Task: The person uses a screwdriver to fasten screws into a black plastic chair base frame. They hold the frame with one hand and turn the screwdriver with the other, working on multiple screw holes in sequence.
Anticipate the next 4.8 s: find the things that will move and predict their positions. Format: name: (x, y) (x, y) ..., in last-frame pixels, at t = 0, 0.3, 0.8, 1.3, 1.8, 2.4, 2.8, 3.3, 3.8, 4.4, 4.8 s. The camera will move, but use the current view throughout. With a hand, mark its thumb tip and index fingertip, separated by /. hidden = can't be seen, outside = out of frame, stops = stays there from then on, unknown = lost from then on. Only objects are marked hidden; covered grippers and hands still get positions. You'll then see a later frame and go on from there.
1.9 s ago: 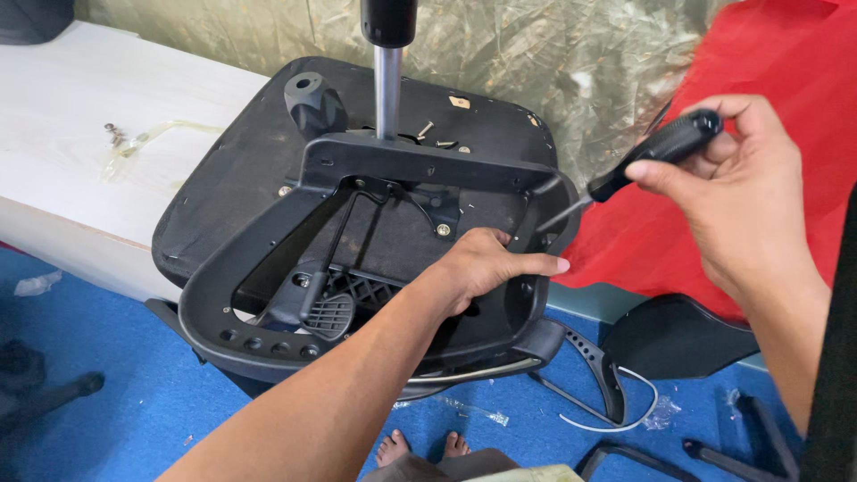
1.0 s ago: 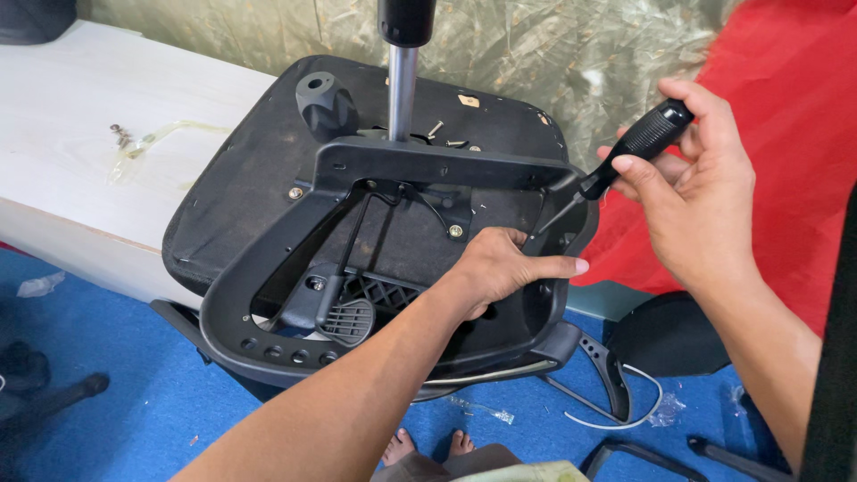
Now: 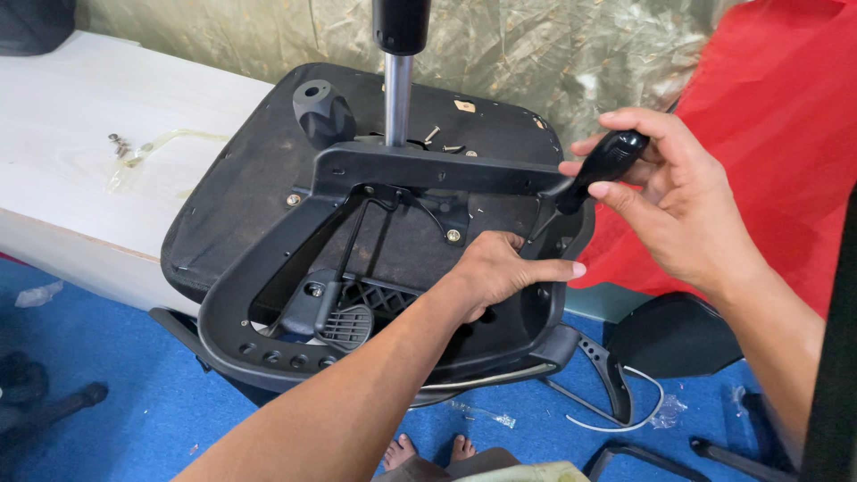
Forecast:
right hand: (601, 192)/(606, 123) (605, 180)/(612, 108) (614, 153)/(610, 99) (631, 138)/(609, 101) (632, 131)/(603, 104) (627, 140)/(601, 118) (623, 141)/(597, 119) (626, 156)/(606, 119) (619, 147)/(592, 116) (627, 146)/(620, 116) (635, 154)/(608, 123)

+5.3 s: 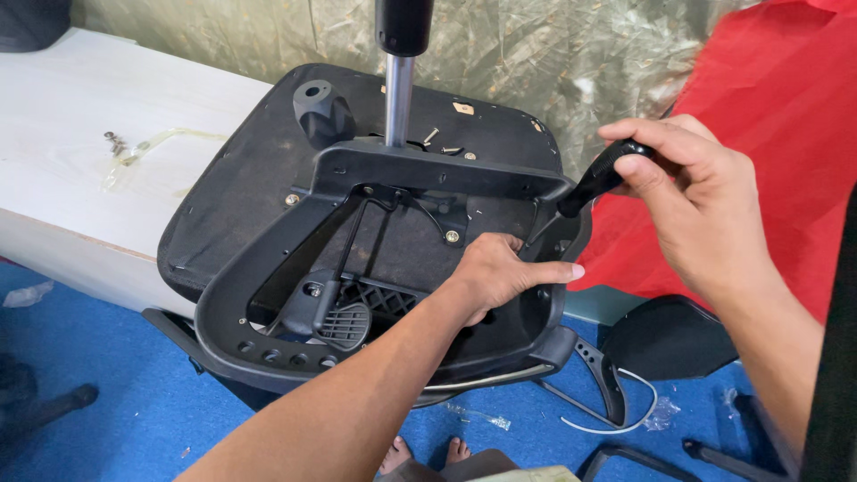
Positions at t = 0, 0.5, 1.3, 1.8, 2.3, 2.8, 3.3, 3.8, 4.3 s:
right hand: (618, 156)/(599, 127) (609, 165)/(597, 131) (604, 158)/(604, 126) (610, 158)/(599, 96) (592, 174)/(581, 132) (601, 179)/(606, 101) (598, 175)/(603, 121) (593, 181)/(597, 110) (598, 178)/(620, 110)

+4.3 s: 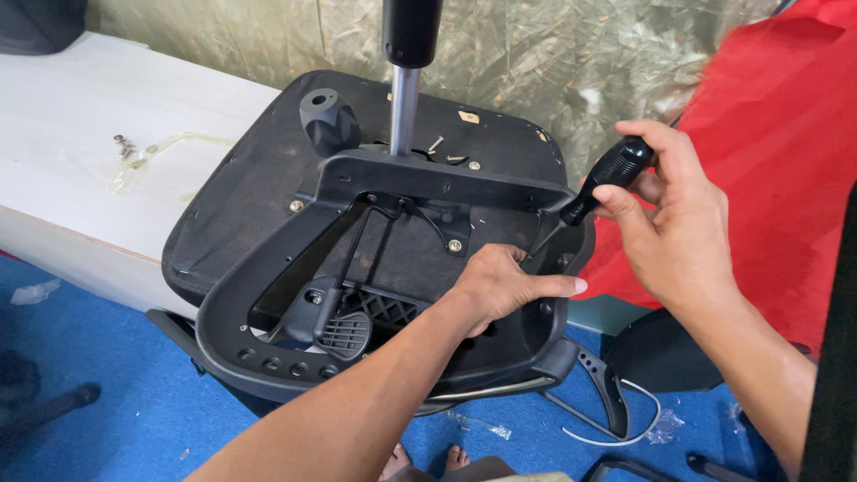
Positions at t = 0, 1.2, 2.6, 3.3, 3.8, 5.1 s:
black-handled screwdriver: (599, 185) (592, 184) (597, 198) (663, 198) (617, 222) (629, 206)
black plastic chair frame: (446, 181) (450, 184) (447, 184) (448, 187) (455, 189) (465, 197)
left hand: (577, 290)/(549, 282) (578, 292)/(547, 281) (581, 291)/(548, 280) (577, 296)/(549, 283) (577, 310)/(546, 294) (536, 249)/(504, 236)
right hand: (600, 191)/(622, 124) (593, 185)/(598, 138) (604, 194)/(621, 148) (703, 183)/(734, 168) (642, 235)/(626, 219) (598, 213)/(595, 219)

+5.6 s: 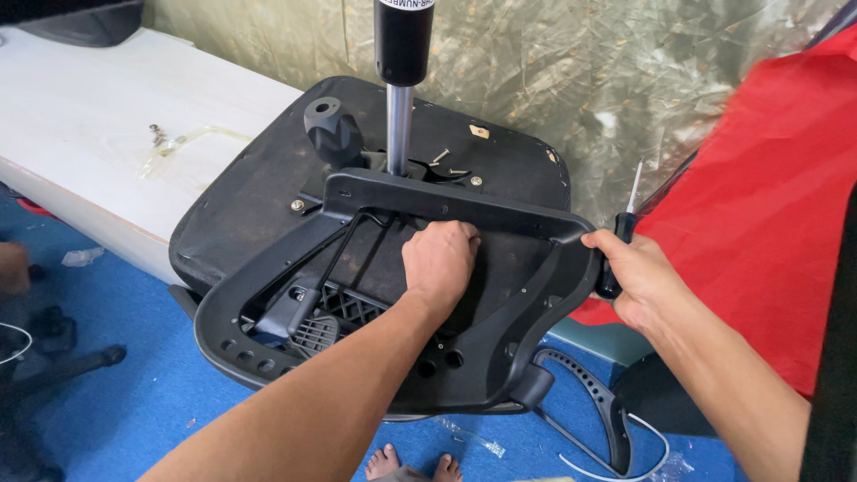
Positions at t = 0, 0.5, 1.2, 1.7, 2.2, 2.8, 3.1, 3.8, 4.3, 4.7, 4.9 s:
black-handled screwdriver: (623, 232) (623, 251) (596, 287) (591, 282) (588, 284) (588, 284) (591, 284) (598, 286) (621, 252) (643, 208) (631, 205)
black plastic chair frame: (446, 204) (453, 210) (430, 215) (425, 214) (425, 216) (423, 217) (423, 215) (424, 212) (414, 210) (417, 210) (423, 205)
left hand: (474, 239)/(474, 240) (484, 254)/(482, 255) (471, 257)/(467, 255) (509, 270)/(514, 269) (519, 276)/(527, 272) (518, 278)/(523, 271) (520, 276)/(514, 280) (556, 324)/(525, 317) (549, 314)/(528, 306) (555, 311)/(516, 283) (563, 322)/(514, 275)
right hand: (589, 236)/(586, 243) (588, 253)/(588, 256) (564, 281)/(560, 282) (557, 278)/(552, 282) (555, 279)/(551, 282) (554, 278)/(550, 281) (554, 277)/(548, 283) (559, 274)/(554, 278) (620, 277)/(615, 268) (666, 210)/(704, 169) (649, 206)/(697, 147)

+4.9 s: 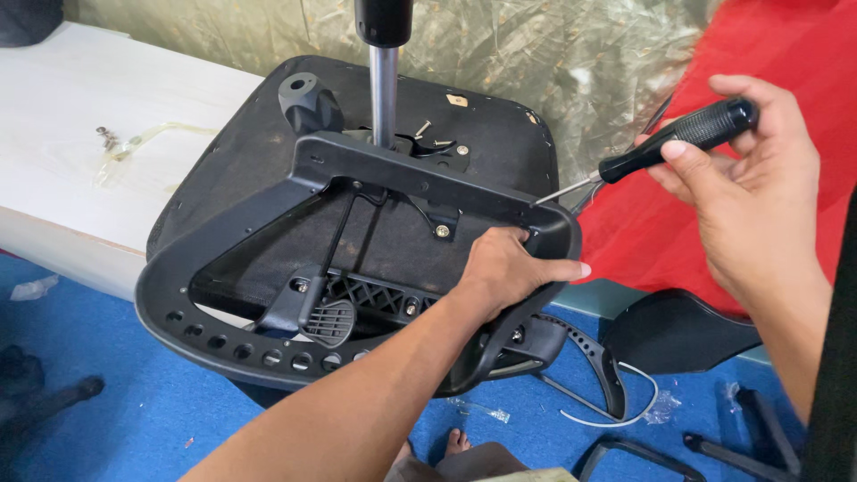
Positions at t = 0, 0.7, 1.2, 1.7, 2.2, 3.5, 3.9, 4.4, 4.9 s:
black-handled screwdriver: (653, 150) (637, 161) (627, 163) (605, 158) (612, 161) (619, 161) (612, 159) (607, 164) (612, 158)
left hand: (583, 276)/(522, 240) (582, 268)/(541, 253) (581, 267)/(541, 254) (583, 271)/(536, 258) (582, 272)/(536, 260) (583, 272)/(539, 257) (584, 273)/(538, 256) (586, 274)/(541, 260) (585, 274)/(543, 261)
right hand: (672, 148)/(716, 85) (650, 160)/(687, 99) (638, 160)/(670, 94) (621, 150)/(629, 81) (636, 132)/(632, 78) (649, 141)/(639, 91) (643, 142)/(630, 91) (630, 144)/(627, 86) (650, 131)/(630, 91)

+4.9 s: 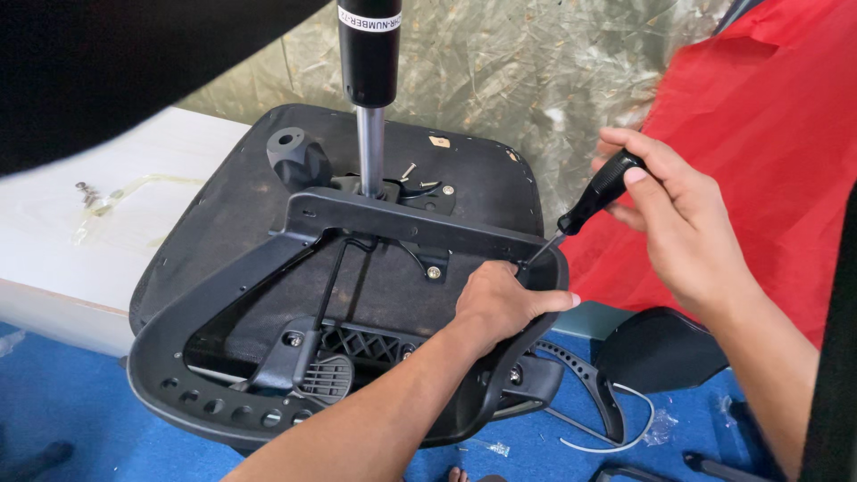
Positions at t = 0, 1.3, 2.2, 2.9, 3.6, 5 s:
right hand: (625, 175)/(603, 138) (616, 181)/(600, 140) (611, 189)/(603, 137) (592, 184)/(582, 151) (600, 197)/(591, 147) (603, 201)/(607, 152)

